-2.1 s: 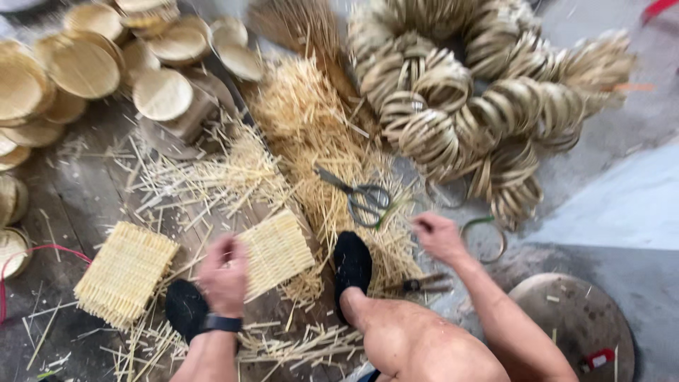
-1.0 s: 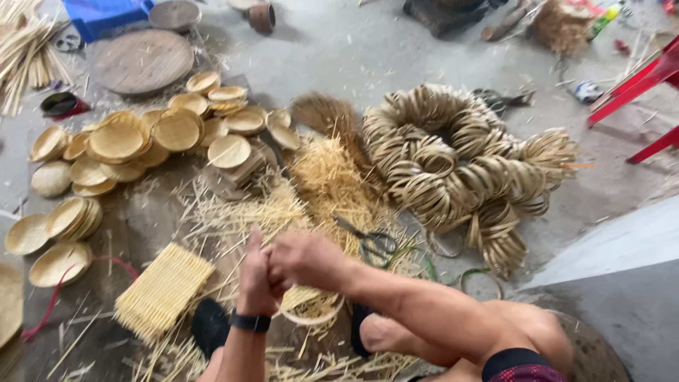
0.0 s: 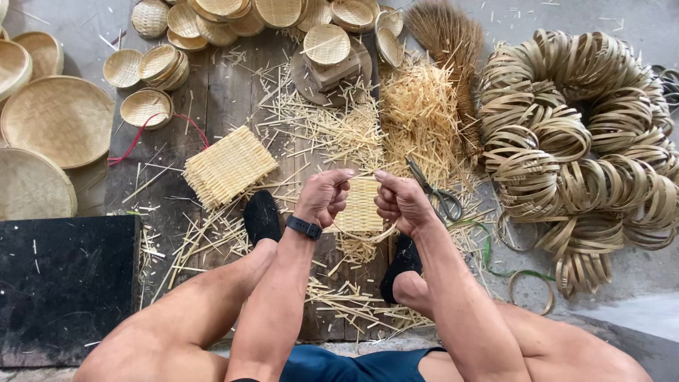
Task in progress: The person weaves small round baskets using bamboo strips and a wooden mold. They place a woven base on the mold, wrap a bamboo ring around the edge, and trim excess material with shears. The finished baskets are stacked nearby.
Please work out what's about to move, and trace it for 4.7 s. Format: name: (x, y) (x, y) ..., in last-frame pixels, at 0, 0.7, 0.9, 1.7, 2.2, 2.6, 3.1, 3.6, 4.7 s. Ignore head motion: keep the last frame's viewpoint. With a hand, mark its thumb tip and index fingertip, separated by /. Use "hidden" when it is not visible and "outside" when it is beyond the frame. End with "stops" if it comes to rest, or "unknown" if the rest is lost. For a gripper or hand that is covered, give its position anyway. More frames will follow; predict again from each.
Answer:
thin bamboo ring: (366, 209) (370, 195) (368, 197) (348, 202) (337, 216) (336, 216) (338, 219) (336, 220) (347, 217)
left hand: (348, 169)/(342, 180) (327, 172)/(339, 187) (327, 172)/(333, 193) (315, 169)/(320, 182) (315, 212)/(312, 208) (313, 212)/(310, 212) (315, 219)/(310, 217) (315, 220)/(308, 218) (342, 197)/(341, 199)
right hand: (382, 171)/(393, 192) (406, 159)/(400, 177) (404, 163)/(396, 181) (381, 176)/(371, 183) (358, 208)/(361, 204) (357, 209)/(361, 205) (358, 212)/(362, 208) (358, 216)/(361, 212) (360, 208)/(363, 218)

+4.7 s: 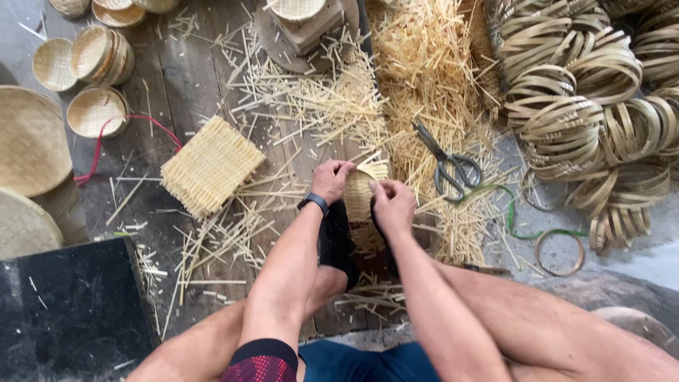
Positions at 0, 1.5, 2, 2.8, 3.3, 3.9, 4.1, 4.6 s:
large metal shears: (446, 162) (440, 179) (408, 185) (402, 184) (407, 182) (402, 185) (408, 186) (409, 180)
round wooden mold with handle: hidden (347, 186) (354, 185) (355, 189) (358, 190) (363, 195) (357, 192) (356, 191)
thin bamboo ring: (360, 191) (346, 186) (353, 185) (355, 189) (357, 190) (363, 194) (357, 192) (356, 191)
left hand: (351, 165)/(351, 166) (354, 202)/(346, 175) (358, 204)/(354, 175) (370, 202)/(359, 178) (366, 200)/(349, 180) (366, 208)/(363, 183) (370, 205)/(359, 183) (365, 201)/(350, 180)
right hand: (373, 184)/(378, 192) (440, 201)/(449, 192) (415, 199)/(434, 182) (415, 187)/(430, 179) (419, 189)/(434, 183) (416, 193)/(431, 182) (425, 190)/(436, 185) (413, 195)/(438, 184)

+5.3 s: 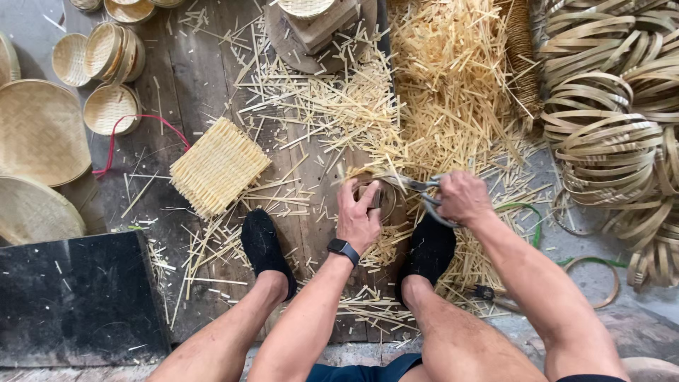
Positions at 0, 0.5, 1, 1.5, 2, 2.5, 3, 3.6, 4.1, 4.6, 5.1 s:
large metal shears: (420, 188) (424, 188) (424, 187) (429, 183) (431, 184) (454, 171) (468, 171) stops
round wooden mold with handle: (369, 196) (368, 197) (367, 196) (371, 195) (372, 198) (377, 200) (383, 213) (377, 208) (370, 208) (379, 216) (386, 209)
thin bamboo ring: (369, 196) (368, 197) (367, 196) (371, 195) (372, 197) (377, 198) (383, 205) (376, 210) (369, 208) (373, 206) (233, 47)
woven bamboo base: (369, 194) (368, 195) (367, 195) (371, 195) (372, 197) (377, 198) (383, 205) (376, 210) (369, 208) (373, 206) (233, 47)
left hand: (376, 211)/(377, 183) (377, 207)/(369, 182) (382, 209)/(375, 184) (373, 211)/(383, 191) (378, 210)/(383, 193) (383, 203)/(371, 181) (373, 188)/(372, 183) (350, 195)/(358, 198) (354, 211)/(357, 214) (361, 196)/(364, 189) (229, 119)/(252, 120)
right hand: (443, 189)/(453, 188) (447, 192)/(455, 190) (440, 194)/(455, 188) (433, 198)/(457, 186) (437, 199)/(461, 189) (458, 186)/(475, 179) (402, 200)/(403, 196) (397, 208)/(396, 212) (395, 208)/(399, 213) (372, 228)/(382, 229) (395, 218)/(392, 225)

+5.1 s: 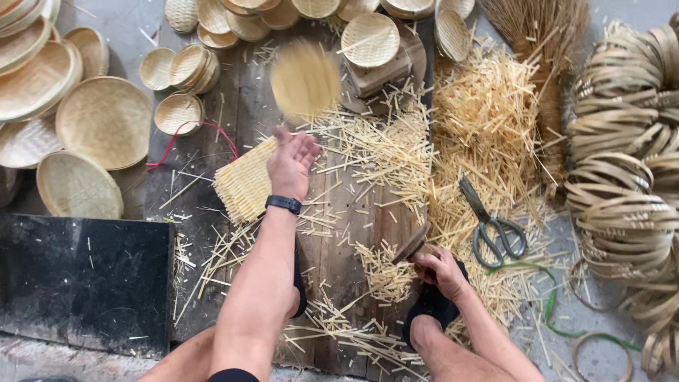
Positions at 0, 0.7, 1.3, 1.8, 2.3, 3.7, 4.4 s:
round wooden mold with handle: (413, 245) (394, 230) (392, 229) hidden hidden hidden hidden
thin bamboo ring: (306, 80) hidden hidden hidden hidden hidden outside
thin bamboo ring: (602, 359) (602, 359) (602, 359) (602, 359) (602, 359) (660, 376) outside
woven bamboo base: (306, 80) hidden hidden hidden hidden hidden outside
woven bamboo base: (247, 183) (247, 183) (261, 171) (385, 230) (387, 233) (413, 228) (413, 228)
left hand: (286, 138)/(306, 142) (331, 203)/(318, 189) (268, 192)/(267, 184) (384, 259)/(392, 250) (364, 237)/(360, 226) (360, 209)/(344, 191) (452, 273)/(466, 304)
right hand: (420, 255)/(416, 261) (412, 236)/(407, 239) (425, 236)/(418, 240) (427, 235)/(421, 235) (423, 241)/(425, 240) (591, 342)/(592, 338) (496, 331)/(493, 327)

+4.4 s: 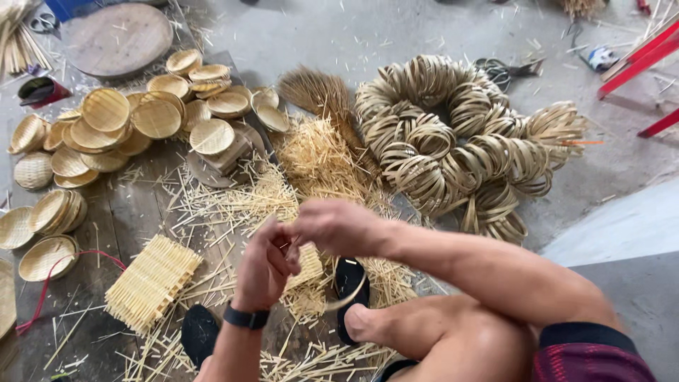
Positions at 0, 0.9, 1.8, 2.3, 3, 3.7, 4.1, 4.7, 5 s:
thin bamboo ring: (331, 274) (212, 264) (223, 244) (217, 252) (234, 231) (259, 241) (263, 244) (258, 244) (257, 241)
left hand: (269, 219)/(289, 235) (210, 229)/(227, 242) (228, 226)/(235, 239) (232, 230)/(241, 242) (246, 250)/(242, 246) (260, 265)/(256, 266) stops
right hand: (301, 231)/(298, 230) (283, 212)/(276, 224) (286, 207)/(283, 228) (285, 211)/(281, 233) (289, 233)/(292, 232) (298, 248)/(300, 243) stops

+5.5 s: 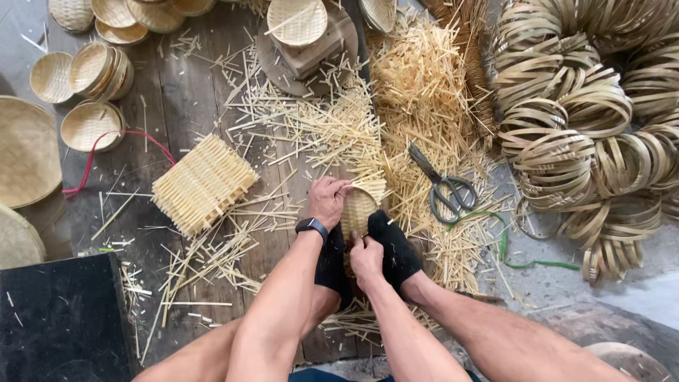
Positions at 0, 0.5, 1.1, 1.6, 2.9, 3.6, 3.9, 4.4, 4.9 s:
large metal shears: (441, 185) (441, 185) (441, 185) (441, 185) (435, 227) (404, 213) (409, 212) (411, 207) (402, 208)
left hand: (347, 184)/(348, 181) (346, 188)/(344, 188) (333, 187)/(328, 200) (339, 193)/(336, 193) (350, 227)/(358, 204) (364, 225)/(350, 202) (360, 225)/(353, 199) (370, 223)/(356, 199) (369, 222)/(349, 200)
right hand: (355, 230)/(354, 243) (369, 195)/(374, 198) (367, 193)/(369, 199) (383, 183)/(389, 188) (427, 241)/(439, 236) (418, 227)/(427, 212) (429, 216)/(435, 212) (425, 219)/(434, 210) (421, 220)/(427, 203)

